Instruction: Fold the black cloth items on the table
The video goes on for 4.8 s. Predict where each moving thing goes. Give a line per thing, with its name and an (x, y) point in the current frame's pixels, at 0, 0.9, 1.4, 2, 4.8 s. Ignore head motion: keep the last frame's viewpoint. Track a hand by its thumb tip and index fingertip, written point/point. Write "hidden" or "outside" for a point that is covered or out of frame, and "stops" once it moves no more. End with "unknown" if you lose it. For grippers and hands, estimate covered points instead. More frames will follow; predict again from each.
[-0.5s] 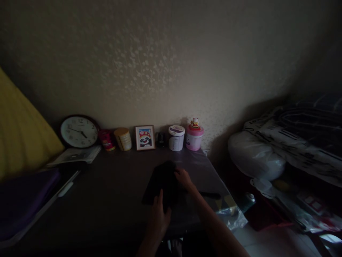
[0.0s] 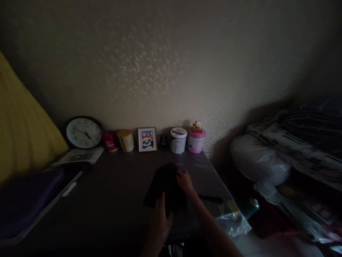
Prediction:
black fabric folding umbrella: (167, 187) (166, 186) (165, 185) (164, 185) (179, 184)
right hand: (178, 176)/(176, 172) (180, 177)/(177, 172) (178, 175)/(178, 171) (171, 173)/(173, 175) (177, 172)/(190, 163)

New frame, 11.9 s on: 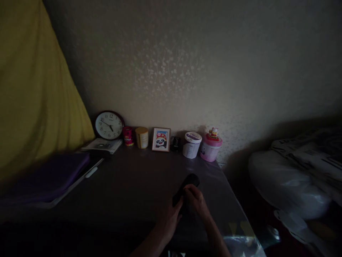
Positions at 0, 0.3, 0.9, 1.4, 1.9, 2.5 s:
black fabric folding umbrella: (183, 194) (184, 198) (182, 199) (182, 201) (184, 198) (182, 197)
right hand: (186, 189)/(184, 190) (180, 189)/(179, 190) (195, 182)/(192, 184) (182, 193)/(173, 187) (198, 195)/(193, 192) (213, 203)/(210, 200)

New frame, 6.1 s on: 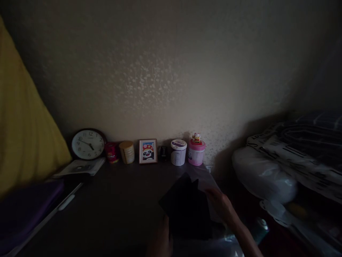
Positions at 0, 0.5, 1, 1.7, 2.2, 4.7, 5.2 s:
left hand: (177, 233)/(175, 218) (182, 233)/(181, 226) unknown
right hand: (208, 194)/(204, 193) (186, 192)/(177, 183) (180, 185)/(176, 184) (185, 205)/(181, 199) (183, 192)/(181, 187) (175, 195)/(177, 187) (172, 198)/(168, 196)

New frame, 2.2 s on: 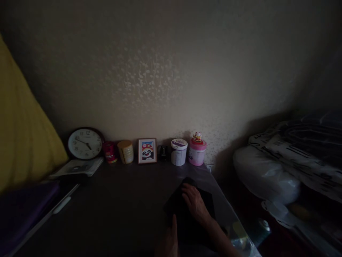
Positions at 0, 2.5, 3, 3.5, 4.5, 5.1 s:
right hand: (184, 194)/(181, 188) (176, 197)/(177, 188) (172, 200)/(168, 198) (177, 204)/(174, 200) (207, 196)/(207, 194) (200, 198)/(199, 197)

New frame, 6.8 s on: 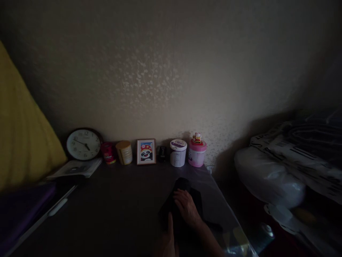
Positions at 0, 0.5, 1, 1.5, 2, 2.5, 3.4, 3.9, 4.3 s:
left hand: (175, 250)/(170, 215) (175, 246)/(169, 216) (174, 240)/(166, 217) (173, 239)/(166, 217) (172, 239)/(165, 217) (173, 240)/(165, 217) (170, 244)/(167, 215) (170, 244)/(166, 213) (167, 237)/(162, 211)
right hand: (177, 201)/(172, 199) (188, 182)/(185, 180) (203, 201)/(200, 201) (191, 200)/(191, 196) (176, 195)/(177, 188) (173, 198)/(170, 193) (173, 199)/(168, 198) (180, 181)/(178, 177) (202, 188)/(198, 189)

